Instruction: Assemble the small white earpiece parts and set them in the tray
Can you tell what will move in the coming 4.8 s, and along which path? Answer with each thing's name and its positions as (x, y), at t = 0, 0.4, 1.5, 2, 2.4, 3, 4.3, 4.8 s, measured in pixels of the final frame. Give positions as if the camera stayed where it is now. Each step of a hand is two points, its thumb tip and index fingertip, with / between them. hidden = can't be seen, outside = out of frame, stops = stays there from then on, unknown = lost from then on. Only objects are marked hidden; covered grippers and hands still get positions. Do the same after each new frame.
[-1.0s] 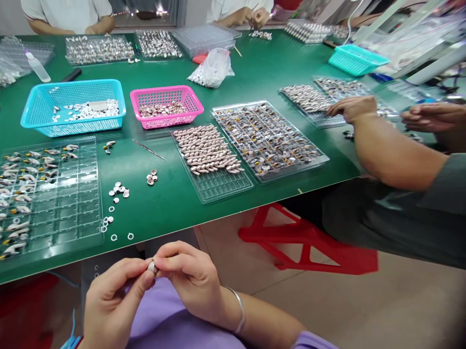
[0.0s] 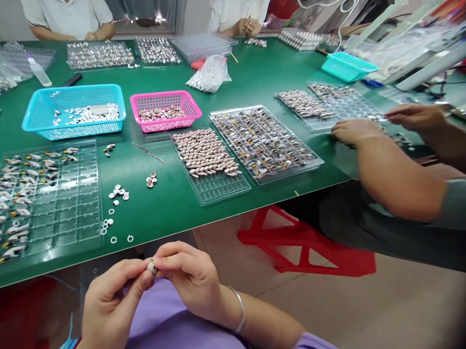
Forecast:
white and rose-gold earpiece: (151, 267) (152, 268) (154, 273) (158, 281) (159, 287) (163, 295) (204, 185) (222, 167)
left hand: (150, 279)/(154, 272) (149, 277)/(155, 272) (153, 280)/(158, 274) (150, 285)/(164, 278) (155, 290)/(163, 289) (157, 290)/(161, 303) unknown
right hand: (163, 266)/(152, 270) (164, 268)/(152, 272) (153, 276)/(160, 272) (156, 295)/(155, 286) (156, 303)/(160, 300) (162, 304)/(168, 308) (207, 188)/(201, 182) (228, 166)/(215, 164)

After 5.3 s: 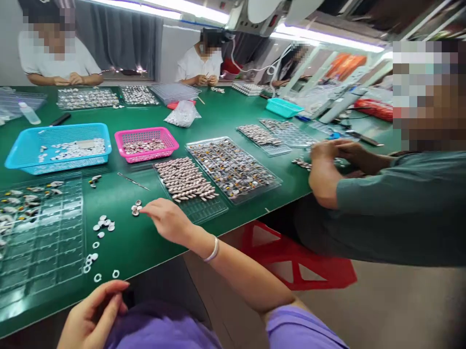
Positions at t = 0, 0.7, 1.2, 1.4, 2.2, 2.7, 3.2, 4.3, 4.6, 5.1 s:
white earpiece body with orange flex tab: (53, 192) (53, 192) (52, 199) (67, 257) (131, 293) (132, 325) (136, 329) (146, 272) (132, 265) (130, 262)
small white round insert: hidden hidden hidden hidden hidden hidden hidden (100, 258) (112, 260) (114, 262)
left hand: (120, 297)/(124, 288) (73, 283)/(73, 284) (61, 282)/(65, 284) (56, 283)/(74, 279) (119, 300)/(121, 300) (132, 325)/(125, 331) (125, 330)/(131, 340) (97, 259)/(94, 262) (106, 261)/(104, 261) (108, 263)/(108, 263)
right hand: (151, 214)/(142, 213) (70, 190)/(64, 192) (50, 205)/(50, 207) (70, 252)/(71, 254) (130, 292)/(131, 298) (139, 319)/(135, 327) (141, 328)/(138, 333) (139, 276)/(142, 278) (126, 270)/(127, 271) (123, 266)/(125, 266)

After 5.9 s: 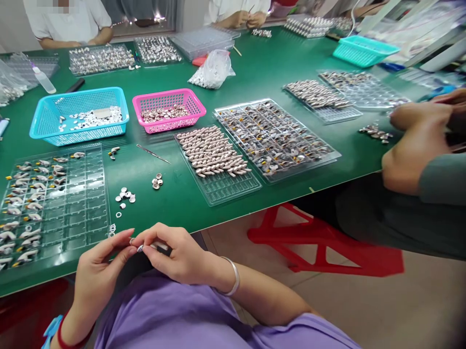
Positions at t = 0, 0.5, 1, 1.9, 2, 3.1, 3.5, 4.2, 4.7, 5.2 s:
white earpiece body with orange flex tab: (147, 248) (149, 255) (149, 255) (152, 264) (153, 264) (178, 211) (164, 245) (161, 250) (165, 253) (164, 260)
small white and rose-gold cap: hidden hidden hidden hidden hidden (159, 198) (152, 236) (151, 253) (152, 259) hidden
left hand: (134, 248)/(132, 236) (142, 266)/(139, 260) (140, 265)/(138, 260) (136, 280)/(126, 272) (138, 278)/(128, 269) (161, 198)/(159, 200) (155, 246)/(152, 234) (151, 263)/(148, 251) (150, 265)/(154, 257) (151, 271)/(160, 262)
right hand: (146, 252)/(141, 250) (145, 262)/(150, 263) (144, 262)/(148, 262) (141, 276)/(148, 266) (143, 274)/(150, 265) (177, 211)/(175, 212) (170, 249)/(164, 250) (157, 254)/(161, 256) (159, 259)/(162, 258) (157, 269)/(158, 268)

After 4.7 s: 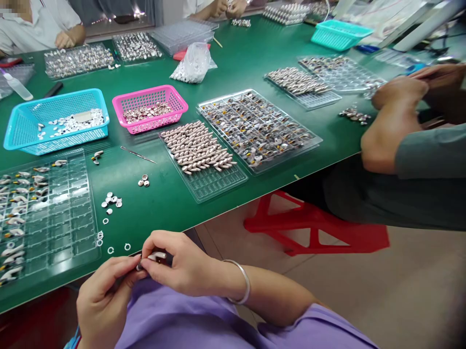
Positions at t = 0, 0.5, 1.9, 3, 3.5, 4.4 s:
white earpiece body with orange flex tab: (151, 259) (149, 267) (146, 266) (152, 275) (147, 277) (153, 277)
left hand: (138, 272)/(140, 264) (138, 280)/(144, 270) (136, 279)/(134, 269) (149, 276)/(149, 271) (145, 277)/(147, 277) (136, 283)/(147, 279)
right hand: (145, 266)/(148, 265) (141, 278)/(144, 276) (138, 278)/(139, 273) (155, 285)/(145, 278) (148, 292)/(146, 271) (154, 286)/(147, 270)

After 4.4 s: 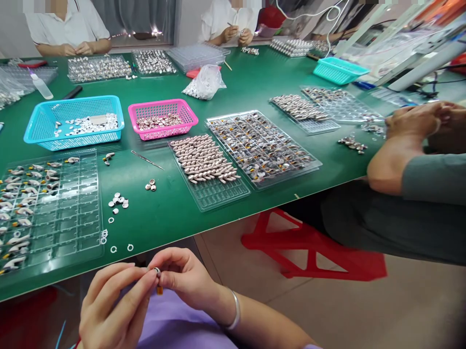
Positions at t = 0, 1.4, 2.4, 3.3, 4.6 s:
white earpiece body with orange flex tab: (157, 276) (153, 273) (159, 269) (150, 266) (151, 268)
left hand: (140, 280)/(152, 277) (142, 279)/(149, 273) (138, 271)/(153, 271) (142, 268)/(142, 265) (150, 269)/(145, 276)
right hand: (159, 284)/(152, 268) (154, 286)/(153, 266) (156, 285)/(148, 269) (158, 279)/(150, 261) (157, 284)/(151, 251)

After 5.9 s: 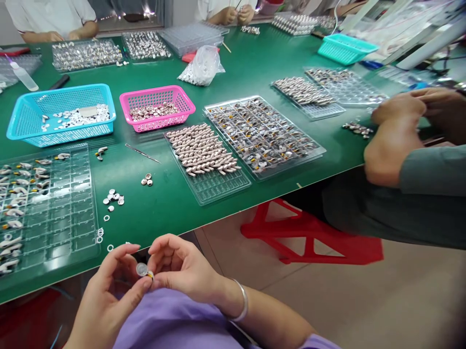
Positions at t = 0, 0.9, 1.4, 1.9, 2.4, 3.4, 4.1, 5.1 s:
left hand: (145, 276)/(140, 253) (143, 291)/(148, 274) (146, 285)/(145, 270) (146, 283)/(146, 273) (148, 284)/(148, 274) (149, 285)/(153, 317) (148, 288)/(153, 314) (148, 289)/(155, 312)
right hand: (150, 293)/(150, 257) (149, 285)/(147, 274) (151, 281)/(145, 274) (153, 278)/(146, 276) (156, 285)/(141, 274) (157, 283)/(146, 276) (155, 286)/(151, 280) (151, 285)/(152, 290)

